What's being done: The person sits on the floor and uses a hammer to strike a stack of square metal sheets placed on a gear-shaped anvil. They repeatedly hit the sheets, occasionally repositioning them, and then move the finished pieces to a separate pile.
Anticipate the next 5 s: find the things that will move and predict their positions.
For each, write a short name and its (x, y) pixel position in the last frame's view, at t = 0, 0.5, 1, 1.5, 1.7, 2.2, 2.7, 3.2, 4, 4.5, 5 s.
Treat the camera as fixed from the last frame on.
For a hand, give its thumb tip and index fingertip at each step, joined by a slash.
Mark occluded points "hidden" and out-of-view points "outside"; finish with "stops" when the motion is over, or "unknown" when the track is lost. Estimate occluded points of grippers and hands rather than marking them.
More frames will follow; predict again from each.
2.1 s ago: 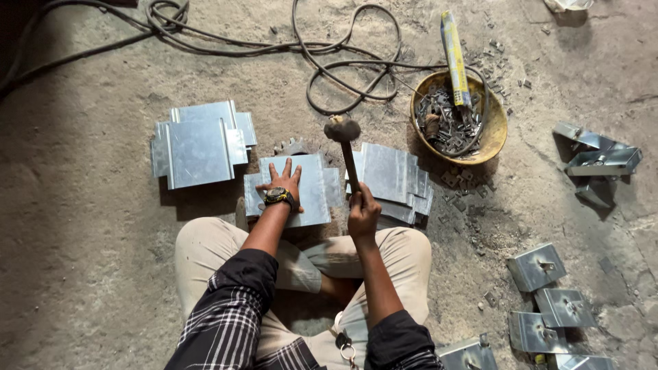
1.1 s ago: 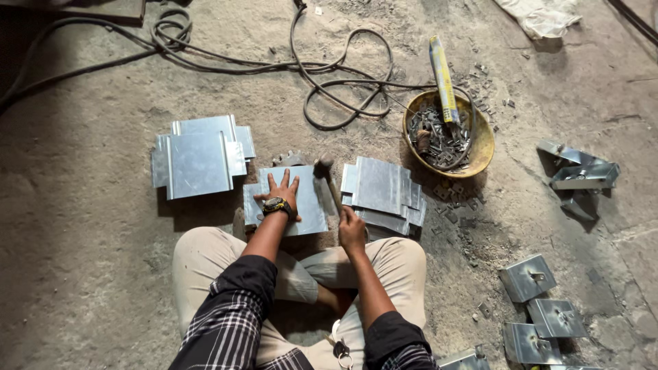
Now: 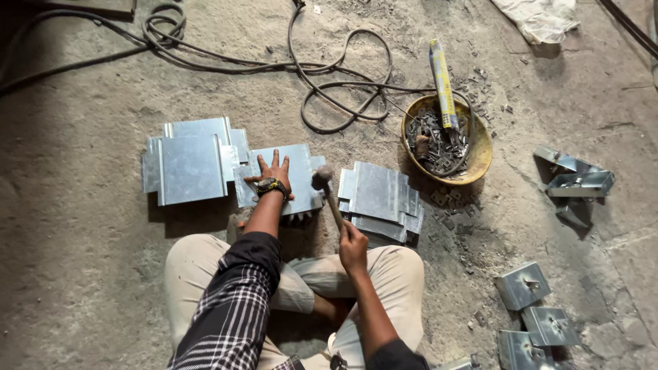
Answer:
hammer with wooden handle: (330, 197) (340, 194) (341, 195) (334, 188) (337, 181) (336, 180) (349, 190) (347, 196) (343, 207) (340, 225) (342, 227)
square metal sheet with tabs: (282, 182) (283, 181) (279, 186) (273, 198) (273, 199) (273, 200) (274, 190) (274, 189) (274, 185) (280, 186) (292, 193)
left hand: (295, 201)/(289, 157) (296, 199)/(289, 157) (291, 207)/(286, 161) (281, 219)/(278, 173) (283, 221)/(279, 173) (282, 221)/(278, 173) (285, 216)/(281, 168) (285, 210)/(278, 165) (286, 206)/(277, 162) (244, 195)/(225, 189) (269, 198)/(262, 194)
right hand: (345, 229)/(342, 222) (353, 231)/(348, 224) (352, 228)/(350, 222) (342, 219)/(340, 210) (345, 214)/(342, 207) (344, 215)/(341, 209) (354, 226)/(350, 220) (354, 224)/(352, 222) (352, 230)/(355, 233) (346, 243)/(355, 246) (346, 245)/(356, 248)

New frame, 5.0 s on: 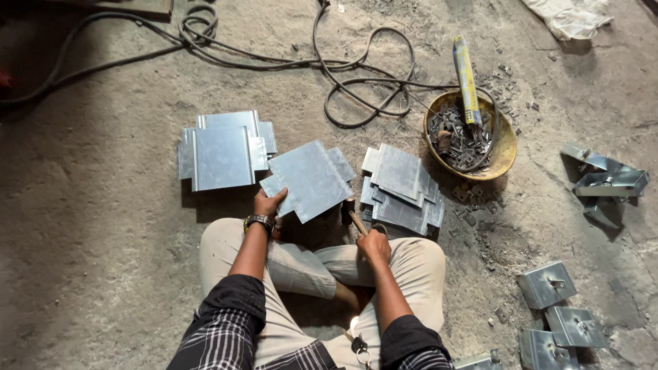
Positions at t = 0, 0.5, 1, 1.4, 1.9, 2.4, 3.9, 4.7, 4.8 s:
hammer with wooden handle: (355, 218) (353, 222) (355, 223) (355, 223) (359, 220) (359, 219) (381, 196) (350, 186) (377, 177)
square metal sheet with tabs: (308, 182) (316, 184) (404, 178) stops
square metal sheet with tabs: (222, 158) (222, 158) (222, 158) (222, 158) (224, 153) (300, 168) (317, 206) (310, 202) (309, 201)
left hand: (286, 187)/(279, 184) (291, 185)/(289, 178) (319, 160)/(309, 157) (219, 168)/(214, 174) (227, 171)/(231, 183) (303, 191)/(308, 193) (294, 203)/(270, 188) (300, 201)/(272, 198) (300, 201)/(273, 198)
right hand: (359, 234)/(368, 239) (357, 235)/(366, 237) (355, 237)/(366, 239) (357, 240)/(368, 243) (360, 235)/(371, 236) (360, 235)/(372, 238) (372, 208)/(384, 205) (364, 184)/(359, 191) (370, 194)/(367, 192)

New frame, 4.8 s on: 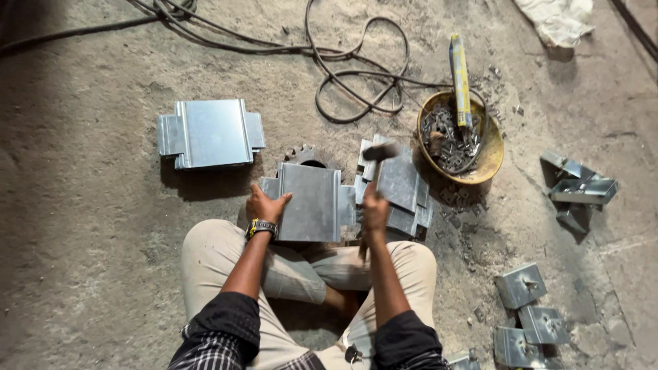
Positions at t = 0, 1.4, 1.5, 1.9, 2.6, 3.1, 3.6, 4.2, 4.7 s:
hammer with wooden handle: (375, 177) (355, 187) (361, 178) (562, 205) (526, 201) (393, 174) (346, 189) (439, 200) (492, 174)
square metal sheet with tabs: (308, 202) (310, 201) (310, 199) (310, 201) (311, 199) (310, 197) (308, 195) (306, 192) (302, 188)
left hand: (289, 195)/(259, 191) (292, 194)/(264, 190) (290, 191)/(262, 189) (290, 191)/(261, 189) (291, 189)/(263, 189) (290, 188)/(262, 188) (289, 187)/(261, 188) (286, 185)/(259, 186) (282, 183)/(256, 185)
right hand: (368, 193)/(364, 191) (360, 193)/(356, 198) (357, 199)/(355, 203) (477, 202)/(461, 191) (455, 203)/(437, 191) (386, 197)/(379, 205) (353, 200)/(350, 204) (397, 206)/(393, 203) (439, 201)/(426, 192)

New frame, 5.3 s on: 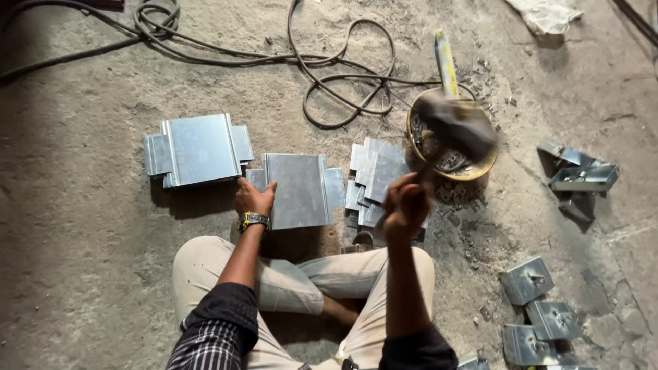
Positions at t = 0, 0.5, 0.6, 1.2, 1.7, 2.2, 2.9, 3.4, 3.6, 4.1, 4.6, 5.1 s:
hammer with wooden handle: (432, 159) (350, 169) (383, 153) (361, 151) (333, 189) (417, 191) (409, 193) (469, 169) (376, 180) (464, 187) (380, 167) (336, 186)
square metal sheet with tabs: (297, 190) (297, 189) (294, 184) (293, 178) (292, 183) (293, 180) (292, 179) (292, 176) (290, 178) (291, 177) (293, 176) (293, 169)
left hand: (273, 180)/(248, 182) (274, 179)/(246, 180) (273, 179)/(246, 180) (272, 178)/(245, 178) (271, 175)/(245, 178) (271, 173)/(244, 175) (270, 172)/(244, 174) (269, 171)/(242, 173) (269, 171)/(241, 173) (270, 168)/(243, 171) (271, 165)/(243, 167) (270, 163)/(243, 165)
right hand: (400, 189)/(398, 190) (352, 193)/(346, 201) (380, 194)/(369, 197) (361, 190)/(356, 195) (342, 196)/(339, 205) (385, 199)/(374, 195) (375, 208)/(369, 201) (422, 197)/(408, 192) (364, 206)/(357, 210) (409, 213)/(397, 204) (376, 201)/(365, 208) (343, 209)/(342, 214)

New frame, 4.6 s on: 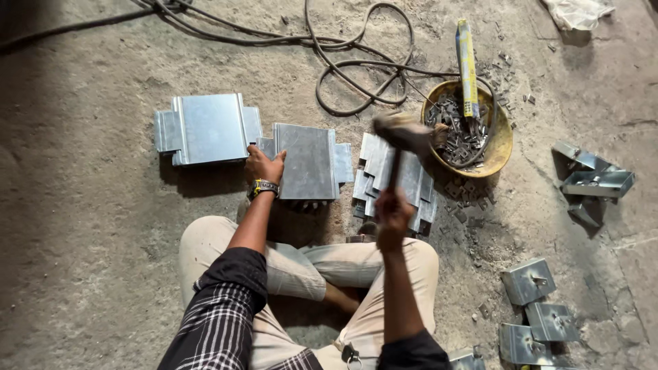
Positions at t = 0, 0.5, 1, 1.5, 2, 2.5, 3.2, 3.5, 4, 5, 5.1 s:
hammer with wooden handle: (397, 159) (349, 176) (398, 186) (519, 192) (413, 156) (363, 175) (358, 176) (457, 203) (394, 169) (360, 186) (351, 182)
square metal sheet with tabs: (305, 162) (306, 156) (305, 155) (302, 152) (302, 152) (300, 149) (300, 149) (298, 146) (300, 147) (299, 144) (298, 141)
left hand: (284, 150)/(256, 150) (283, 148)/(256, 149) (283, 147)/(255, 150) (281, 142)/(254, 146) (279, 140)/(251, 142) (279, 139)/(248, 140) (278, 138)/(250, 139) stops
right hand: (390, 193)/(378, 200) (355, 199)/(353, 204) (378, 204)/(373, 202) (442, 214)/(428, 199) (390, 194)/(384, 197) (363, 198)/(359, 203) (358, 200)/(353, 211) (412, 224)/(399, 213) (385, 199)/(379, 209) (358, 208)/(355, 215) (352, 210)/(349, 222)

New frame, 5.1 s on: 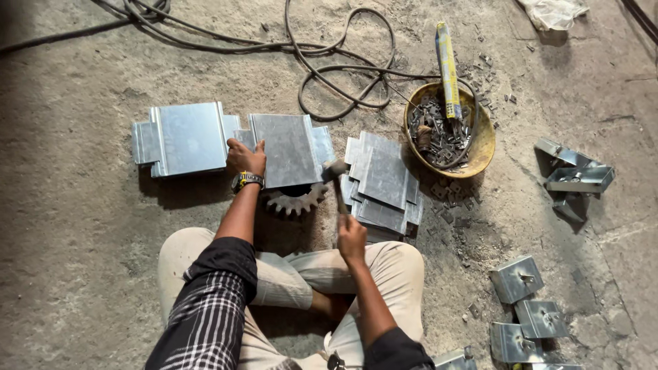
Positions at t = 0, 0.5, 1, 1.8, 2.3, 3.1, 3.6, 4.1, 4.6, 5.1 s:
hammer with wooden handle: (339, 189) (340, 186) (340, 184) (346, 181) (350, 179) (342, 183) (343, 178) (331, 184) (343, 174) (348, 163)
square metal sheet with tabs: (286, 151) (287, 154) (287, 161) (288, 159) (291, 164) (290, 168) (292, 174) (291, 176) (293, 194) (292, 199)
left hand: (264, 145)/(238, 148) (263, 145)/(237, 147) (264, 151)/(238, 153) (266, 153)/(239, 154) (267, 156)/(240, 157) (269, 160)/(241, 161) (269, 166)/(242, 167) (268, 169)/(242, 170) (271, 186)/(244, 186) (269, 197)/(240, 197)
right hand: (341, 217)/(339, 229) (343, 213)/(340, 223) (343, 213)/(338, 222) (348, 209)/(342, 216) (354, 212)/(347, 214) (347, 213)/(344, 217) (350, 210)/(344, 211) (345, 207)/(341, 213) (351, 203)/(344, 213) (352, 201)/(347, 208)

